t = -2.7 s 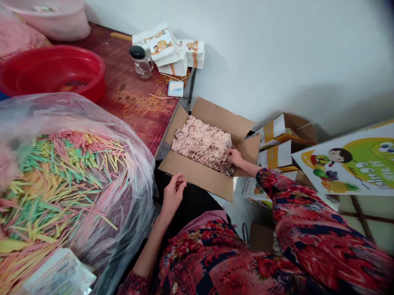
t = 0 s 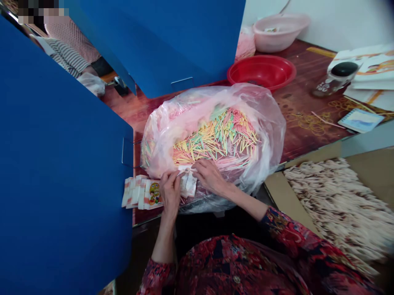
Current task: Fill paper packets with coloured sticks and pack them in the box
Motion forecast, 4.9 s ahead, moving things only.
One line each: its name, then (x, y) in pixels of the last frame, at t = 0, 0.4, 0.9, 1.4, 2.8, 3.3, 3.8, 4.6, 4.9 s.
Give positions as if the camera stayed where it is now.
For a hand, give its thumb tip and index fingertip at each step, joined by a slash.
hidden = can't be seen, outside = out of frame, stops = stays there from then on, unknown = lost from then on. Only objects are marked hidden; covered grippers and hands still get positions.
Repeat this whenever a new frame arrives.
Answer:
small white translucent packet: (188, 184) (188, 181) (204, 166) (209, 165) (229, 164) (228, 164) (223, 161) (230, 179) (229, 179)
small bunch of green sticks: hidden hidden hidden hidden (220, 150) (216, 152) (210, 153) (217, 160) (222, 161)
left hand: (179, 175)/(181, 172) (185, 175)/(184, 175) (198, 163)/(200, 167) (204, 163)/(206, 165) (226, 160)/(227, 165) (222, 160)/(224, 162) (217, 159)/(220, 161) (230, 173)/(230, 178) (225, 174)/(227, 178)
right hand: (193, 173)/(190, 170) (190, 168)/(194, 170) (212, 148)/(216, 155) (233, 124)/(228, 126) (220, 152)/(220, 149) (218, 152)/(222, 152) (221, 148)/(229, 150) (215, 166)/(217, 164) (220, 155)/(223, 156)

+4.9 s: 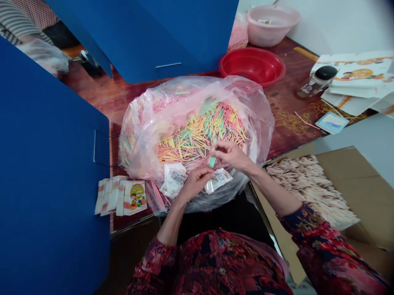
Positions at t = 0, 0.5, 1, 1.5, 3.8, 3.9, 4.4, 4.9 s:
small white translucent packet: (219, 179) (205, 172) (203, 173) (209, 172) (207, 195) (208, 187) (218, 174) (235, 160)
small bunch of green sticks: (212, 161) (220, 151) (217, 160) (222, 156) (206, 194) (209, 188) (218, 175) (234, 162)
left hand: (215, 175)/(216, 178) (198, 164)/(202, 169) (201, 163)/(202, 171) (207, 169)/(208, 166) (203, 208)/(207, 190) (216, 201)/(211, 184) (225, 185)/(219, 173) (187, 178)/(185, 173)
right hand: (210, 154)/(213, 155) (218, 144)/(218, 148) (214, 160)/(211, 160) (229, 155)/(227, 155) (186, 186)/(189, 185) (211, 182)/(210, 183) (221, 167)/(221, 167) (242, 150)/(239, 152)

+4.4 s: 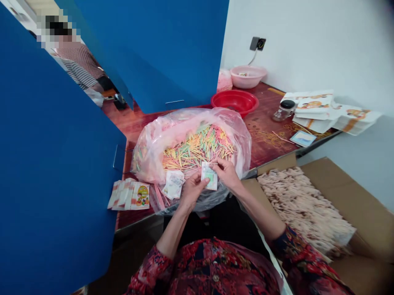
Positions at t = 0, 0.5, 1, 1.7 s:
small white translucent packet: (209, 175) (226, 168) (226, 170) (228, 165)
small bunch of green sticks: (209, 176) (224, 169) (226, 168) (227, 167)
left hand: (212, 178)/(210, 174) (185, 178)/(183, 177) (173, 180)/(168, 175) (189, 178)/(188, 173)
right hand: (209, 166)/(210, 168) (228, 157)/(227, 160) (224, 154)/(222, 153) (259, 195)/(259, 189)

